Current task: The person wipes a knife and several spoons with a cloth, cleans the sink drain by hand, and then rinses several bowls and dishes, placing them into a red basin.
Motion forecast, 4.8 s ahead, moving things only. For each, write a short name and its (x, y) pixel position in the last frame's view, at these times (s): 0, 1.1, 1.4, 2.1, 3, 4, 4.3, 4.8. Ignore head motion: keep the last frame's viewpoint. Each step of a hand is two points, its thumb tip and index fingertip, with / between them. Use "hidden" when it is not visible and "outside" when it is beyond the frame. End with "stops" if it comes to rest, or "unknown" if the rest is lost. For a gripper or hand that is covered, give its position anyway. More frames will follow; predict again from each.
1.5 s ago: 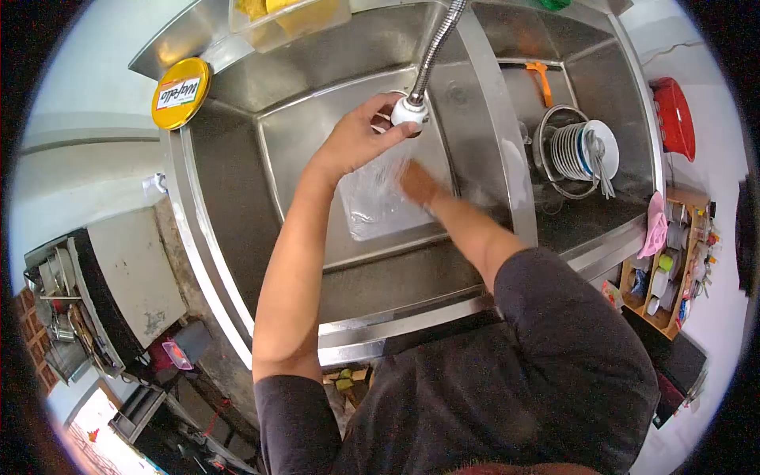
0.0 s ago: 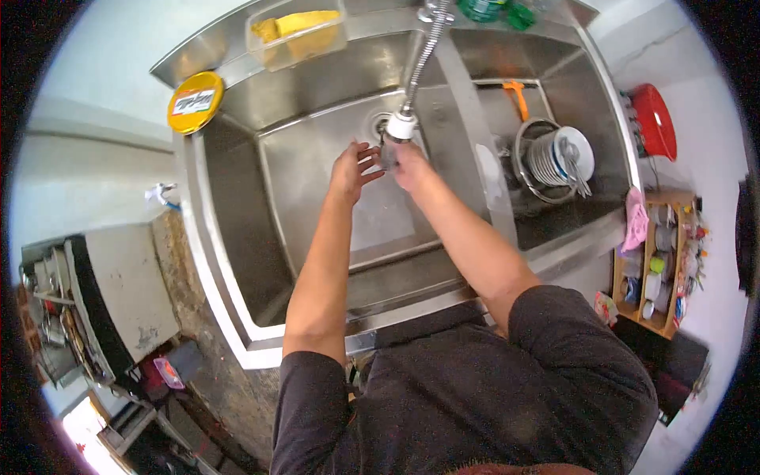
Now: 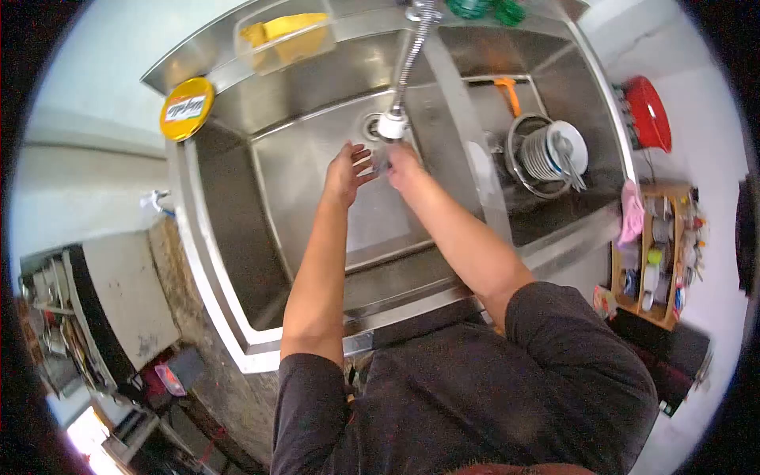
steel wool scourer: (380, 160) (322, 257) (354, 141) (385, 160) (280, 7) hidden hidden hidden
left hand: (349, 142)/(366, 147) (271, 185)/(277, 191) (269, 190)/(274, 197) (375, 141)/(393, 143) (373, 134)/(382, 146) (368, 129)/(383, 134) (381, 135)/(380, 138) (375, 139)/(385, 149)
right hand: (380, 137)/(380, 137) (323, 261)/(319, 260) (342, 157)/(336, 152) (390, 144)/(389, 146) (271, 12)/outside (368, 159)/(370, 151) (381, 137)/(371, 142) (382, 138)/(371, 149)

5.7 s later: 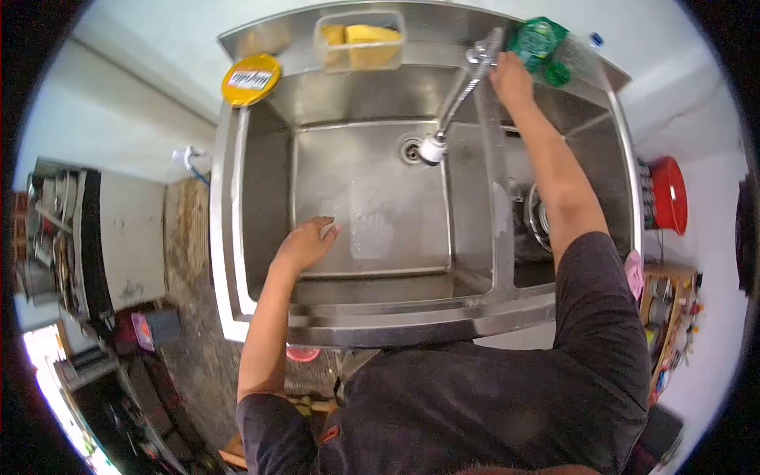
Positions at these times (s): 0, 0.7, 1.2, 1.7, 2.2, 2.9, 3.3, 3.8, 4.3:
bunch of metal spoons: (580, 217) (580, 217) (580, 217) (580, 217) (580, 217) (580, 217) (580, 217) (583, 219) (570, 205)
left hand: (338, 226)/(329, 221) (259, 277)/(260, 269) (247, 301)/(247, 286) (215, 355)/(217, 343) (227, 356)/(233, 355) (367, 344)/(362, 334) (573, 361)/(560, 360) (596, 235)/(578, 227) (584, 226)/(571, 220)
right hand: (489, 68)/(499, 61) (502, 64)/(502, 57) (507, 79)/(517, 82) (303, 339)/(289, 325) (367, 368)/(380, 367) (523, 389)/(525, 382) (563, 388)/(564, 382) (612, 366)/(612, 360) (642, 299)/(650, 289)

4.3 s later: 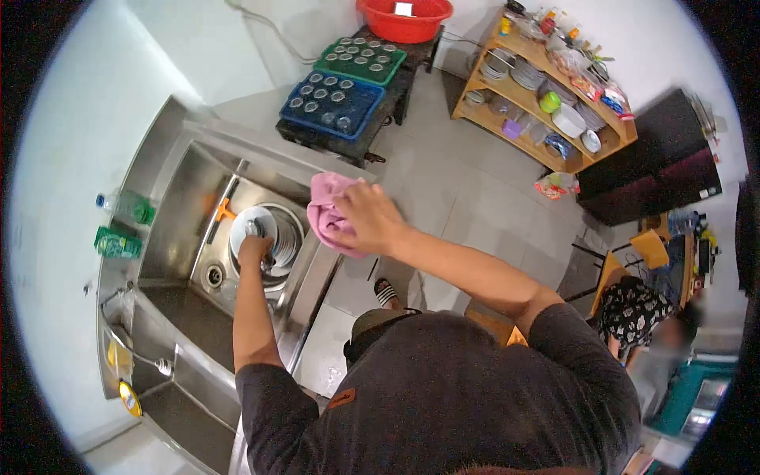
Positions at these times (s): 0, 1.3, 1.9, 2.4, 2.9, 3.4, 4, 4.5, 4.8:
pink cloth: (334, 211) (329, 123) (402, 88) (458, 97) (474, 93) (491, 79) (466, 54) (436, 40) (428, 64)
bunch of metal spoons: (256, 235) (321, 187) (397, 139) (452, 78) (484, 79) (492, 66) (450, 45) (414, 29) (403, 52)
left hand: (270, 239)/(262, 250) (330, 146)/(333, 151) (420, 99)/(423, 119) (480, 83)/(473, 84) (493, 89)/(482, 97) (494, 36)/(476, 43) (445, 22)/(443, 25) (415, 4)/(413, 6) (413, 34)/(417, 35)
right hand: (336, 234)/(340, 201) (352, 120)/(357, 103) (426, 69)/(415, 78) (491, 75)/(474, 72) (498, 74)/(495, 76) (493, 62)/(498, 60) (465, 38)/(458, 40) (438, 23)/(432, 25) (427, 44)/(419, 44)

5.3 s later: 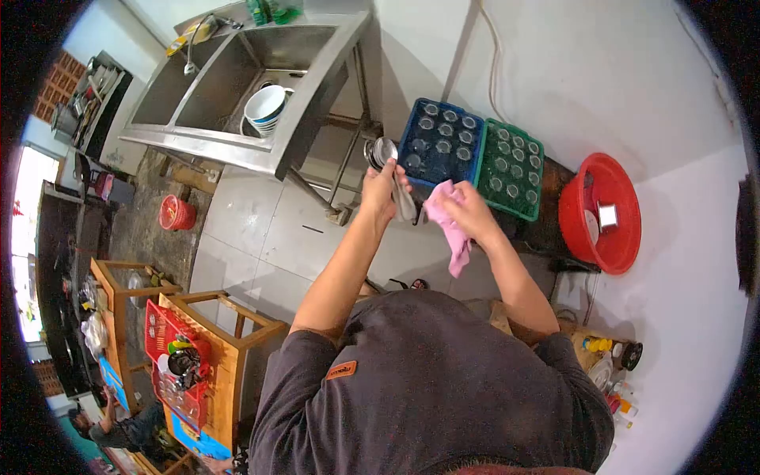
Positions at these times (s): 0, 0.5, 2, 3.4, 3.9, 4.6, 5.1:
pink cloth: (448, 217) (328, 150) (302, 77) (207, 262) (179, 256) (216, 323) (307, 385)
bunch of metal spoons: (389, 172) (332, 177) (284, 146) (178, 267) (161, 279) (207, 351) (321, 424)
left hand: (394, 159)/(397, 162) (344, 165)/(342, 164) (287, 144)/(287, 151) (167, 257)/(173, 248) (141, 280)/(150, 283) (195, 358)/(201, 350) (310, 445)/(314, 432)
right hand: (437, 194)/(450, 194) (334, 154)/(331, 138) (290, 78)/(297, 73) (206, 272)/(202, 268) (173, 260)/(179, 269) (218, 327)/(219, 330) (316, 391)/(320, 394)

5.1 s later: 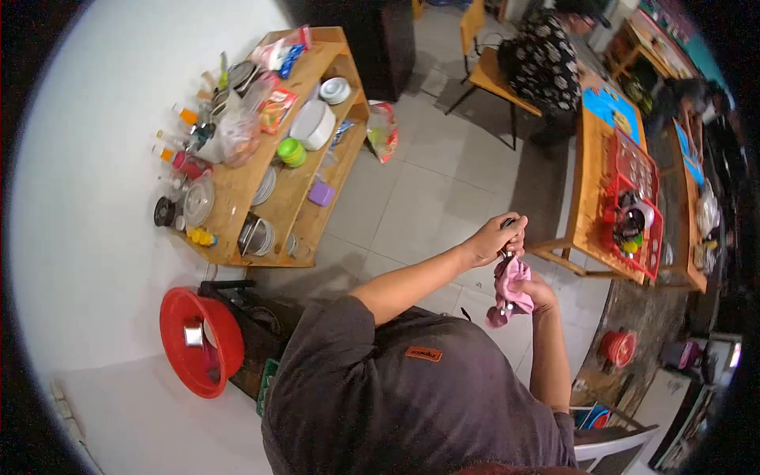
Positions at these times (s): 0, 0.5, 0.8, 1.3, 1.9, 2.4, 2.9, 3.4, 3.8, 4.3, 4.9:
pink cloth: (513, 287) (347, 209) (301, 170) (317, 116) (302, 105) (304, 105) (231, 81) (176, 132) (170, 153) (175, 129) (167, 135)
bunch of metal spoons: (507, 247) (318, 187) (264, 171) (179, 120) (193, 119) (192, 120) (173, 124) (158, 130) (158, 159) (158, 161) (158, 150)
left hand: (524, 216)/(517, 232) (320, 185)/(321, 182) (259, 167)/(260, 164) (173, 115)/(170, 116) (197, 120)/(195, 118) (194, 118)/(191, 120) (166, 119)/(165, 124) (167, 128)/(165, 130) (159, 154)/(166, 149) (155, 156)/(162, 151) (163, 141)/(168, 143)
right hand: (505, 282)/(501, 270) (343, 217)/(342, 202) (292, 170)/(295, 165) (308, 112)/(313, 116) (292, 103)/(298, 107) (295, 103)/(299, 106) (223, 83)/(227, 83) (170, 137)/(170, 137) (162, 160)/(170, 155) (168, 128)/(176, 123) (161, 134)/(163, 132)

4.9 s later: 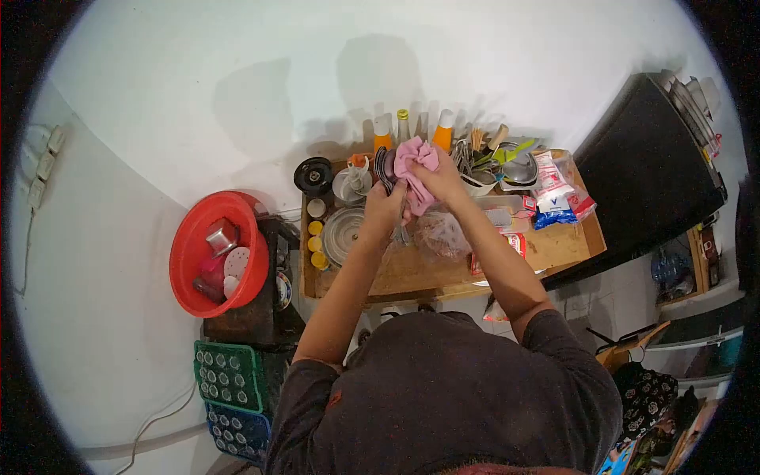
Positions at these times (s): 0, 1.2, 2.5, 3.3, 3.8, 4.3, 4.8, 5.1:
pink cloth: (416, 170) (422, 174) (433, 170) (500, 195) (524, 216) (523, 213) (518, 215) (516, 216)
bunch of metal spoons: (388, 178) (400, 204) (417, 188) (410, 144) (429, 162) (435, 167) (441, 176) (440, 175)
left hand: (406, 180)/(406, 190) (412, 183)/(417, 200) (418, 183)/(422, 205) (422, 142)/(422, 168) (441, 154)/(442, 172) (451, 169)/(438, 153) (449, 177)/(449, 164) (446, 177)/(443, 163)
right hand: (412, 160)/(415, 154) (409, 173)/(418, 151) (438, 149)/(415, 161) (511, 179)/(508, 176) (529, 205)/(526, 204) (528, 201)/(525, 201) (523, 203)/(519, 202) (519, 202)/(516, 201)

